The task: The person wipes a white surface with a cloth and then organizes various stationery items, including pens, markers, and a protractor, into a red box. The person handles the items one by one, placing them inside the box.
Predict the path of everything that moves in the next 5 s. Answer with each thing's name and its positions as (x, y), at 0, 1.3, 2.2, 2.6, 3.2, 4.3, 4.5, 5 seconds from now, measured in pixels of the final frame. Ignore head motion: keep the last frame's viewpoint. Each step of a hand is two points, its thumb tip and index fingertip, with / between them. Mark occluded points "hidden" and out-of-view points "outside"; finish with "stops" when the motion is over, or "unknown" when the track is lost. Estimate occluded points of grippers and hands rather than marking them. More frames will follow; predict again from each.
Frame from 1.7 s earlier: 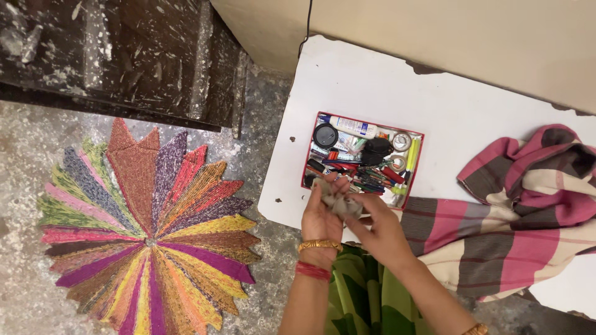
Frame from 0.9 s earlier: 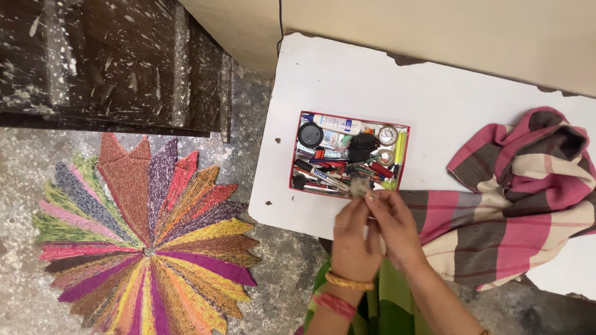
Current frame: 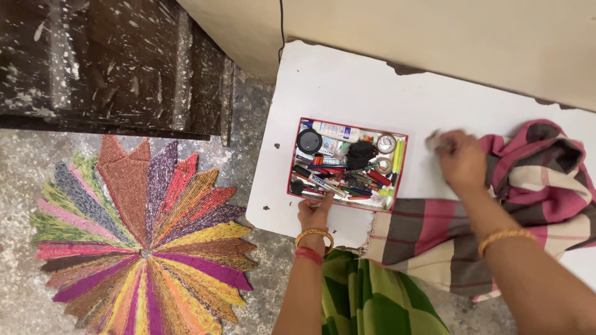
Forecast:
small grey wiping cloth: (438, 142) (425, 137) (434, 153) (432, 144) (489, 164) (472, 210) (448, 227) (448, 171)
red box with silver lining: (347, 165) (360, 167) (368, 170) (363, 162) (415, 124) (417, 138) (402, 153) (399, 145)
large white glue bottle with blue cap: (333, 130) (346, 135) (361, 128) (364, 121) (436, 102) hidden hidden hidden
bunch of pens, markers and small stationery: (346, 175) (359, 178) (371, 173) (368, 166) (406, 135) (396, 152) hidden hidden
left hand: (332, 192)/(318, 203) (339, 201)/(326, 204) (351, 192)/(343, 204) (334, 194)/(323, 191) (373, 134)/(365, 129) (373, 137)/(372, 129) (359, 148)/(370, 138) (362, 155)/(360, 152)
right hand: (440, 147)/(444, 139) (427, 139)/(420, 128) (420, 154)/(417, 138) (425, 156)/(416, 139) (474, 148)/(462, 136) (452, 192)/(455, 150) (427, 205)/(432, 161) (442, 151)/(448, 134)

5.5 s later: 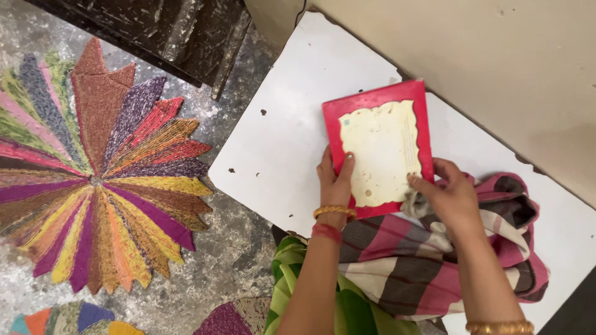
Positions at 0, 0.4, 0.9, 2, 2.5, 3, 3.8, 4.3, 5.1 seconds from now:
small grey wiping cloth: (416, 205) (356, 234) (366, 216) (331, 202) (347, 198) (341, 203) (268, 200) (267, 193) (267, 189)
red box with silver lining: (379, 149) (255, 186) (278, 183) (273, 175) stops
clear ruler and protractor: hidden (391, 127) (391, 127) (406, 123) (387, 116) (378, 135) (268, 151) (249, 151) (265, 151)
left hand: (348, 156)/(331, 145) (238, 221)/(218, 201) (274, 219)/(278, 218) (325, 186)/(325, 184) (344, 182)/(343, 179) (339, 184)/(338, 181) (267, 187)/(267, 183) (265, 180)/(260, 172) (257, 176)/(253, 171)
right hand: (412, 179)/(423, 163) (350, 209)/(350, 186) (366, 193)/(365, 183) (395, 136)/(416, 114) (396, 138)/(402, 135) (382, 155)/(396, 148) (276, 173)/(282, 161) (275, 177)/(270, 153) (288, 175)/(296, 151)

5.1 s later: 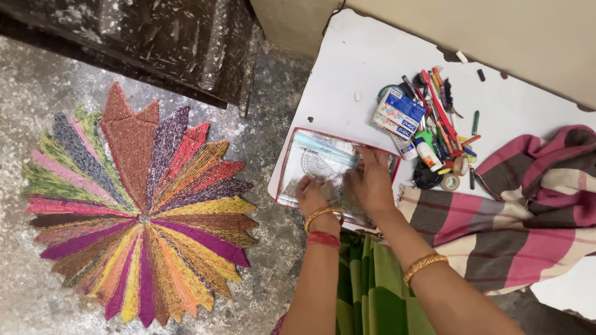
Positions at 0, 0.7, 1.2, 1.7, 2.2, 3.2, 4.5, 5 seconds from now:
small grey wiping cloth: (329, 193) (329, 183) (329, 171) (345, 186) (450, 182) (494, 180) (445, 186) (444, 186)
small glue bottle with orange label: (427, 154) (427, 154) (427, 154) (427, 154) (427, 154) (425, 141) (360, 180) (361, 163)
left hand: (318, 182)/(311, 179) (320, 168)/(315, 162) (323, 157)/(314, 145) (341, 165)/(335, 162) (426, 173)/(418, 168) (431, 151)/(411, 128) (371, 180)/(360, 167) (357, 171)/(350, 162)
right hand: (354, 174)/(357, 149) (352, 174)/(363, 151) (352, 176)/(362, 153) (379, 183)/(381, 166) (450, 181)/(447, 168) (511, 164)/(489, 161) (460, 163)/(436, 171) (456, 165)/(435, 173)

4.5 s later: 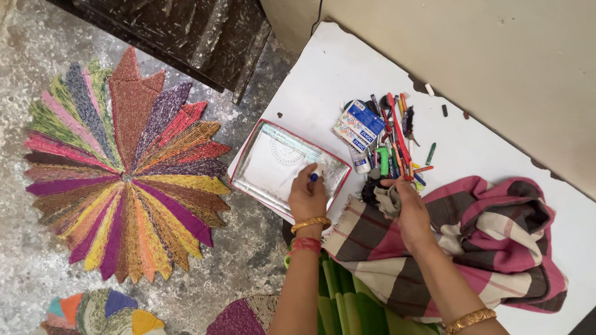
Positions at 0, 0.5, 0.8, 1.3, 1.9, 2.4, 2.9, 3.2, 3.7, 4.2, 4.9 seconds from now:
small grey wiping cloth: (387, 200) (387, 200) (393, 202) (403, 199) (408, 198) (397, 204) (402, 205) (403, 205) (394, 197) (351, 205) (361, 216)
small glue bottle with orange label: (314, 178) (326, 164) (321, 164) stops
large white glue bottle with blue cap: (359, 160) (359, 160) (359, 160) (368, 158) (378, 156) (378, 168) (378, 175) (370, 186) (296, 180) (320, 172) (320, 172)
left hand: (321, 179)/(314, 165) (317, 170)/(314, 161) (313, 172)/(304, 160) (384, 164)/(364, 147) (380, 162)/(374, 149) (381, 183)/(366, 174) (386, 189)/(375, 185) (376, 199)/(366, 191) (312, 191)/(301, 191) (320, 181)/(316, 182) (350, 160)/(348, 132)
right hand: (404, 181)/(384, 184) (401, 182)/(383, 186) (409, 185)/(391, 188) (410, 183)/(399, 178) (419, 188)/(405, 191) (406, 189)/(397, 182) (395, 197)/(390, 188) (398, 194)/(398, 187) (382, 196)/(386, 184) (352, 197)/(355, 188) (352, 221)/(376, 218)

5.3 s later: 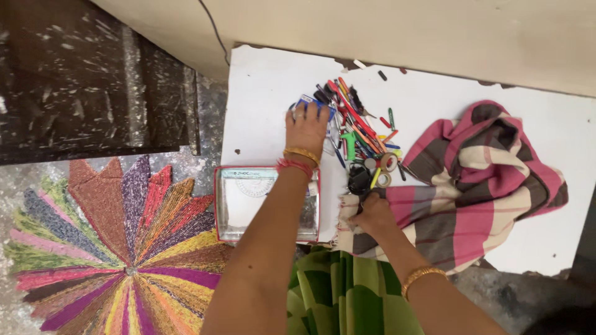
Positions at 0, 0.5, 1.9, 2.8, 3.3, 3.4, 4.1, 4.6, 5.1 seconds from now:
small grey wiping cloth: hidden hidden (303, 219) (267, 226) (266, 224) (265, 223) (273, 222) (344, 170) (368, 143)
blue and white DOMS crayon pack: (316, 138) (320, 138) (290, 218) (251, 216) (245, 215) (244, 215) (235, 221) stops
blue and white DOMS crayon pack: (315, 106) (315, 104) (315, 104) (315, 104) (315, 104) (315, 104) (315, 104) (315, 104) (320, 83)
left hand: (317, 125)/(323, 106) (303, 138)/(300, 122) (277, 219)/(277, 209) (238, 229)/(230, 214) (233, 236)/(221, 219) (231, 238)/(220, 220) (228, 238)/(211, 227) (315, 153)/(286, 132) (325, 106)/(302, 73)
right hand: (349, 220)/(371, 203) (350, 221)/(372, 204) (286, 229)/(285, 201) (254, 219)/(257, 207) (255, 224)/(262, 205) (255, 227)/(262, 202) (266, 222)/(267, 202) (358, 156)/(340, 149) (383, 133)/(372, 124)

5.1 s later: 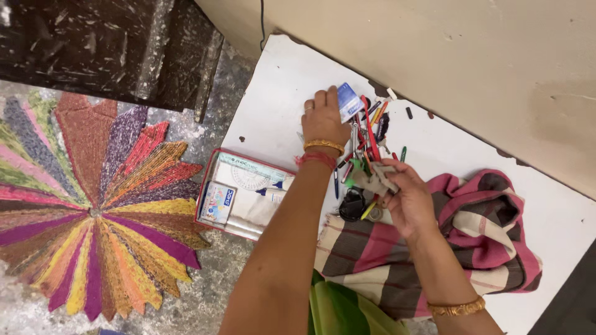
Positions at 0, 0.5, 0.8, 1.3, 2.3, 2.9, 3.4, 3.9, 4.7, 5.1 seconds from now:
small grey wiping cloth: (375, 179) (318, 197) (280, 218) (260, 214) (251, 210) (361, 176) (341, 163) (323, 216) (314, 232) (367, 231)
blue and white DOMS crayon pack: (347, 102) (288, 182) (258, 213) (238, 204) (218, 208) (226, 202) stops
clear plastic set square: (322, 161) (322, 161) (322, 161) (322, 161) (322, 161) (322, 161) (325, 156) (287, 216) (284, 217) (284, 211)
left hand: (344, 126)/(334, 87) (288, 189)/(287, 151) (253, 215)/(259, 187) (222, 227)/(220, 221) (219, 229)/(197, 226) (332, 187)/(326, 181) (331, 194)/(328, 189) (276, 214)/(282, 207) (273, 224)/(262, 219) (288, 226)/(280, 212)
right hand: (392, 174)/(385, 162) (308, 188)/(294, 172) (280, 227)/(269, 204) (244, 204)/(244, 189) (243, 207)/(247, 189) (352, 176)/(354, 166) (336, 167)/(347, 153) (316, 211)/(318, 202) (305, 231)/(307, 222) (360, 226)/(364, 218)

